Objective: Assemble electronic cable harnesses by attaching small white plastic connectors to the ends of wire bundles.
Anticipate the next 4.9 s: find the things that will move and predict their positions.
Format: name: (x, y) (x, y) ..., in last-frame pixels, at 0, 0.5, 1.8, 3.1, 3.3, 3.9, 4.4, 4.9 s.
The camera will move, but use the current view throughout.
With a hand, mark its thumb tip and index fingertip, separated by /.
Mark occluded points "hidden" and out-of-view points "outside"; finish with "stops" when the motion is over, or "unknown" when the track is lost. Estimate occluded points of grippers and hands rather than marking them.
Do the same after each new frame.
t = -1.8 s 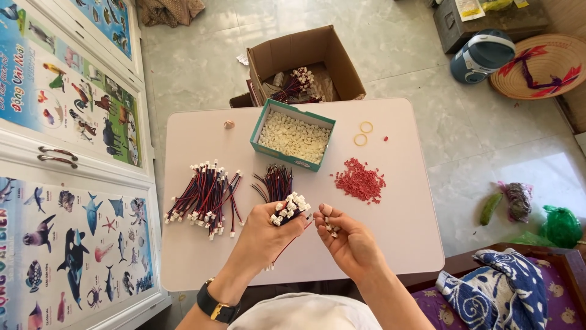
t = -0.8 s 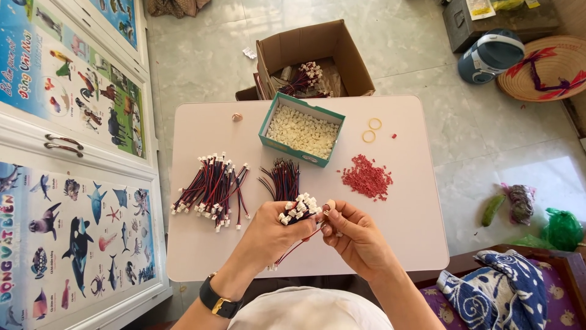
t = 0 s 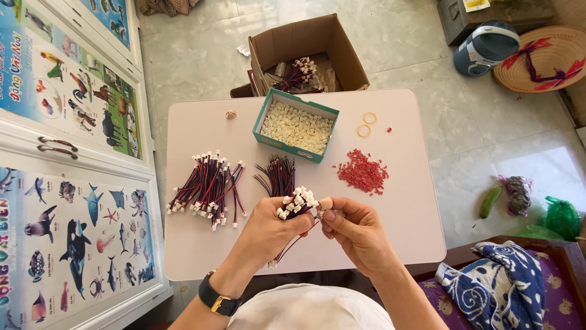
bundle of red and black wires with white connectors: (295, 206) (294, 201) (293, 205) (280, 200) (284, 198) (266, 179) (286, 198) (284, 194)
red and black wire pair: hidden hidden hidden (301, 183) (305, 184) (291, 211) (292, 230) (290, 224)
left hand: (307, 220)/(307, 227) (307, 215)/(306, 220) (308, 219)/(308, 220) (294, 203)/(292, 207) (302, 206)/(304, 210) (284, 189)/(286, 187) (302, 212)/(306, 213) (302, 206)/(300, 210)
right hand: (331, 215)/(322, 206) (326, 216)/(318, 205) (321, 213)/(315, 205) (313, 209)/(306, 220) (317, 213)/(305, 225) (294, 243)/(286, 248) (324, 197)/(315, 196) (334, 213)/(322, 195)

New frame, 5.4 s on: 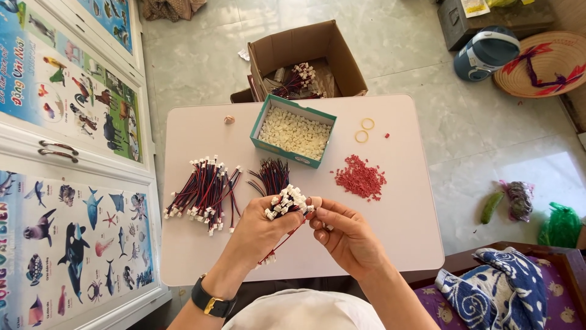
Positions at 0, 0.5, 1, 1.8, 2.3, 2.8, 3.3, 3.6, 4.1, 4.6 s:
bundle of red and black wires with white connectors: (287, 204) (287, 205) (290, 206) (292, 212) (290, 207) (288, 208) (254, 191) (260, 200) (277, 197) (256, 192)
red and black wire pair: (287, 237) (289, 239) (289, 241) (312, 216) (309, 219) (304, 215) hidden hidden hidden hidden
red and black wire pair: hidden hidden hidden hidden hidden hidden hidden (293, 189) (294, 183) (281, 211)
handful of small white connectors: (325, 225) (329, 223) (314, 213) hidden hidden hidden hidden hidden hidden hidden
left hand: (299, 218)/(301, 218) (303, 225)/(296, 228) (308, 224)/(298, 229) (305, 222)/(299, 214) (304, 218)/(296, 218) (298, 215)/(296, 218) (272, 190)/(274, 200) (282, 205)/(274, 212) (296, 207)/(296, 207) (277, 199)/(283, 200)
right hand: (322, 212)/(308, 202) (325, 204)/(319, 199) (323, 208)/(314, 204) (322, 211)/(314, 203) (322, 212)/(314, 205) (310, 210)/(305, 205) (301, 204)/(304, 200) (303, 211)/(304, 214) (308, 220)/(304, 219) (324, 233)/(305, 213)

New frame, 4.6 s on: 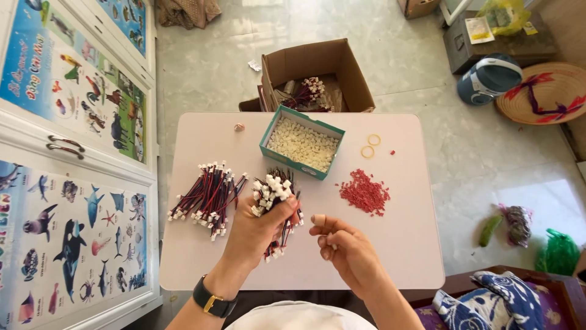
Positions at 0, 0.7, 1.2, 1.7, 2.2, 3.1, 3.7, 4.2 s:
bundle of red and black wires with white connectors: (271, 195) (298, 214) (295, 214) (301, 218) (309, 222) (306, 209) (305, 221) (307, 214)
red and black wire pair: (294, 215) (318, 231) (298, 252) (297, 255) (305, 258) (299, 254) (322, 226) (298, 252)
left hand: (291, 203)/(296, 205) (312, 228)/(310, 234) (313, 228)/(314, 233) (311, 234)/(313, 236) (320, 239)/(322, 242) (324, 226)/(313, 235) (322, 226)/(319, 227) (322, 230)/(308, 237)
right hand: (331, 241)/(313, 220) (338, 214)/(328, 215) (332, 218)/(323, 222) (336, 225)/(321, 210) (337, 220)/(333, 224) (328, 222)/(321, 219) (331, 217)/(325, 213) (333, 220)/(325, 216)

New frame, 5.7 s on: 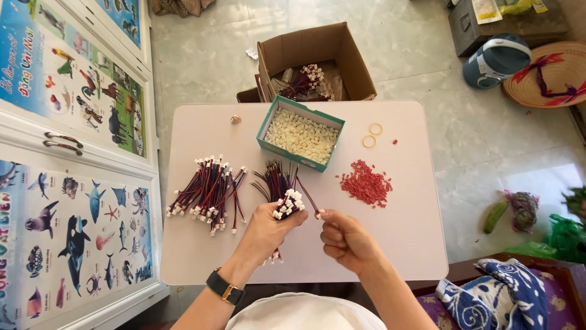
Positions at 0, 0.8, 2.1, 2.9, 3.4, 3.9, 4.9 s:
bundle of red and black wires with white connectors: (287, 206) (273, 201) (301, 214) (306, 211) stops
red and black wire pair: (307, 193) (294, 228) (299, 249) (295, 253) (320, 228) (320, 223) (318, 228)
handful of small white connectors: hidden (334, 237) (336, 239) (343, 228) hidden hidden hidden
left hand: (311, 212)/(298, 223) (297, 209)/(302, 210) (312, 229)/(313, 233) (311, 227)/(312, 231) (319, 228)/(318, 222) (314, 222)/(311, 221) (311, 230)/(310, 227)
right hand: (322, 214)/(327, 221) (332, 218)/(326, 209) (331, 222)/(322, 211) (325, 231)/(321, 220) (333, 224)/(327, 214) (337, 221)/(333, 211) (329, 228)/(324, 218)

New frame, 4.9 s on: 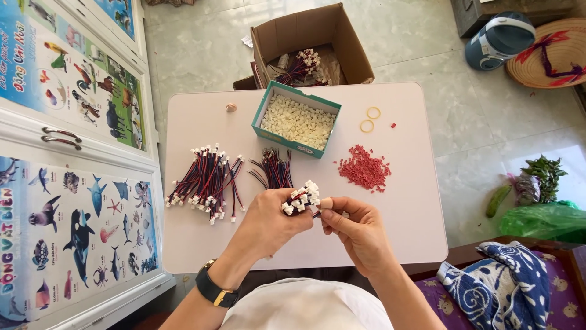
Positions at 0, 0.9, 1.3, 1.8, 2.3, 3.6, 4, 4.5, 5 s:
bundle of red and black wires with white connectors: (300, 200) (167, 144) (183, 147) stops
red and black wire pair: hidden hidden (298, 169) (306, 145) (305, 160) (306, 188) (306, 190) (309, 187) (314, 175)
left hand: (308, 218)/(307, 215) (199, 136)/(175, 152) (184, 149)/(184, 149) (249, 152)/(253, 152) (294, 172)/(296, 174) (302, 185)/(295, 192) (302, 186)/(296, 193) (306, 179)/(304, 188) (304, 172)/(305, 175)
right hand: (327, 216)/(322, 206) (298, 203)/(303, 194) (311, 189)/(311, 193) (314, 179)/(316, 182) (305, 190)/(307, 190) (324, 174)/(314, 169) (322, 174)/(313, 171) (319, 183)/(318, 172) (331, 179)/(328, 169)

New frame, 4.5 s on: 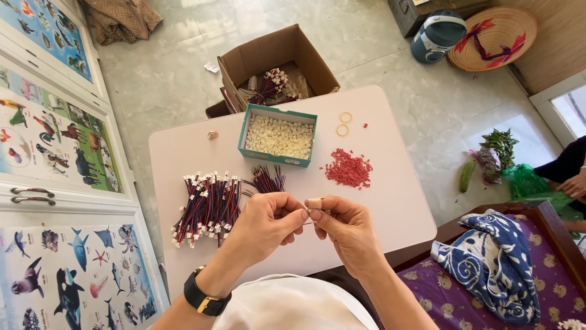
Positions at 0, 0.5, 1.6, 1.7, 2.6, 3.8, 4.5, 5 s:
red and black wire pair: (308, 221) (310, 210) (245, 180) (245, 184) (263, 191) (274, 196) (286, 202) (290, 204)
red and black wire pair: hidden hidden hidden (287, 186) (283, 186) (285, 224) (295, 230) (296, 232)
left hand: (304, 215)/(303, 223) (303, 211)/(304, 213) (267, 181)/(263, 182) (266, 184)/(265, 187) (280, 196)/(279, 193) (290, 210)/(292, 215) (297, 223)/(299, 226) (300, 224)/(299, 230)
right hand: (315, 215)/(313, 205) (325, 210)/(320, 200) (302, 209)/(302, 207) (292, 212)/(296, 210) (290, 228)/(295, 224) (319, 205)/(299, 193) (319, 205)/(309, 201) (321, 203)/(312, 201)

